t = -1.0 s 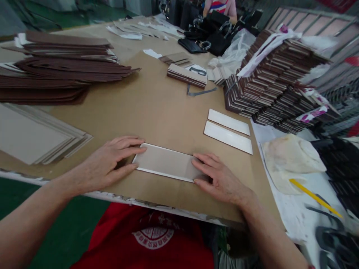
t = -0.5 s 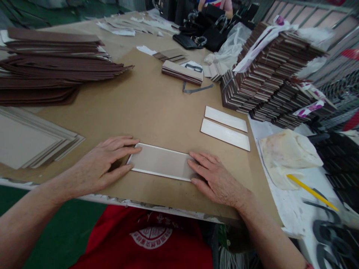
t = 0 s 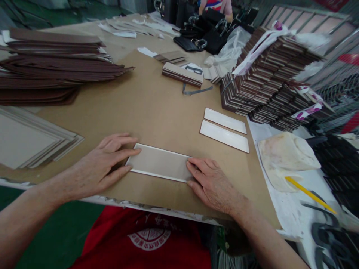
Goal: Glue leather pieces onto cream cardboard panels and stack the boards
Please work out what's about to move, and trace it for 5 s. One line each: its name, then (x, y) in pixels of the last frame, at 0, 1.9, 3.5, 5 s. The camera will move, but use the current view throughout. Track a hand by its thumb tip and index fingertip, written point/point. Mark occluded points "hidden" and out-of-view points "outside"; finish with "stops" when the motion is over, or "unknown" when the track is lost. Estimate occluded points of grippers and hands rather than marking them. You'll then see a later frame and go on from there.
cream panel faced with beige leather: (162, 163) (173, 135) (184, 71) (184, 71)
left hand: (129, 166)/(142, 152) (113, 132)/(142, 128) (192, 120)/(192, 105) outside/(30, 130)
right hand: (189, 183)/(186, 166) (218, 144)/(203, 135) (255, 125)/(255, 118) unknown

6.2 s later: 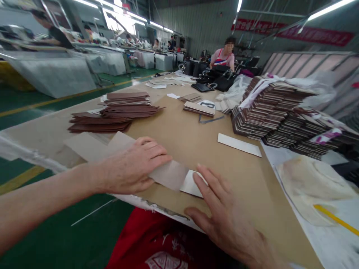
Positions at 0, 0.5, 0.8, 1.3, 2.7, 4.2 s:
cream panel with dark edges: (191, 184) (191, 184) (191, 184) (188, 191) (188, 185) (189, 185)
beige leather piece: (149, 161) (172, 168) (233, 154) (200, 184) (189, 185) (188, 185)
left hand: (153, 177)/(171, 163) (183, 185)/(201, 163) (164, 182)/(174, 154) (163, 187)/(171, 161) (162, 184)/(172, 170) (175, 209)/(184, 183)
right hand: (193, 207)/(194, 177) (205, 192)/(204, 171) (244, 185)/(248, 168) (226, 206)/(221, 186) (215, 208)/(209, 188) (194, 218)/(197, 188)

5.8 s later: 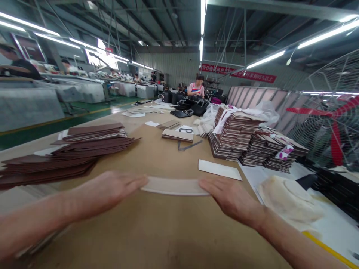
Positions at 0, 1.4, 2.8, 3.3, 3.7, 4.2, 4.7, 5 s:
cream panel with dark edges: (219, 170) (219, 170) (219, 170) (219, 170) (219, 170) (201, 196) (180, 226) (185, 234)
beige leather piece: (174, 186) (180, 134) (176, 134) stops
beige leather piece: (14, 198) (14, 198) (14, 198) (31, 223) (32, 210) (122, 236) (190, 215) (178, 228)
right hand: (213, 191)/(199, 185) (191, 132)/(193, 135) unknown

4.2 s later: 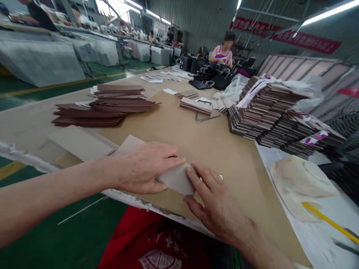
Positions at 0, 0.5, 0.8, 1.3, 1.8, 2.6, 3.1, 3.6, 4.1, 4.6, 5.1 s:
cream panel with dark edges: (194, 179) (191, 179) (194, 183) (195, 179) (194, 179) (188, 177) (186, 177) (189, 178) (189, 179) (178, 205) (192, 151)
beige leather piece: (160, 167) (207, 170) (196, 175) (194, 175) (193, 175) (192, 175) (190, 176) (192, 176) (193, 178) (181, 206) (195, 147)
left hand: (168, 183)/(187, 164) (165, 178)/(170, 153) (164, 178)/(170, 156) (165, 175)/(171, 157) (165, 176)/(171, 160) (163, 176)/(169, 165) (163, 176)/(168, 166) (180, 202)/(183, 172) (165, 193)/(172, 171) (140, 208)/(159, 193) unknown
right hand: (188, 194)/(185, 170) (234, 193)/(230, 174) (226, 194)/(218, 175) (222, 192)/(213, 174) (220, 192)/(211, 174) (218, 196)/(210, 177) (218, 196)/(210, 180) (195, 203)/(197, 178) (220, 200)/(218, 181) (216, 228)/(208, 214) (228, 160)/(216, 151)

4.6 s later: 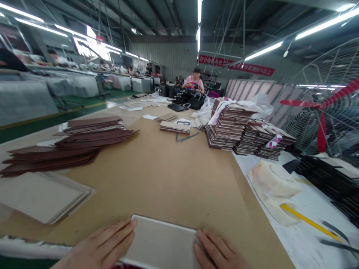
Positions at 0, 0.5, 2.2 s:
cream panel with dark edges: (163, 245) (172, 173) hidden
beige leather piece: (163, 245) (172, 172) (175, 124)
right hand: (205, 262)/(195, 247) (204, 178)/(193, 171) (186, 132)/(187, 132)

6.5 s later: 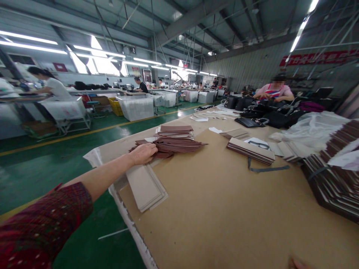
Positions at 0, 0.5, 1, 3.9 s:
bunch of brown-backed cream panels: (171, 146) (158, 144) (197, 126) (220, 206)
left hand: (151, 156)/(155, 154) (148, 146)/(155, 142) (188, 129)/(192, 114) (232, 210)/(234, 196)

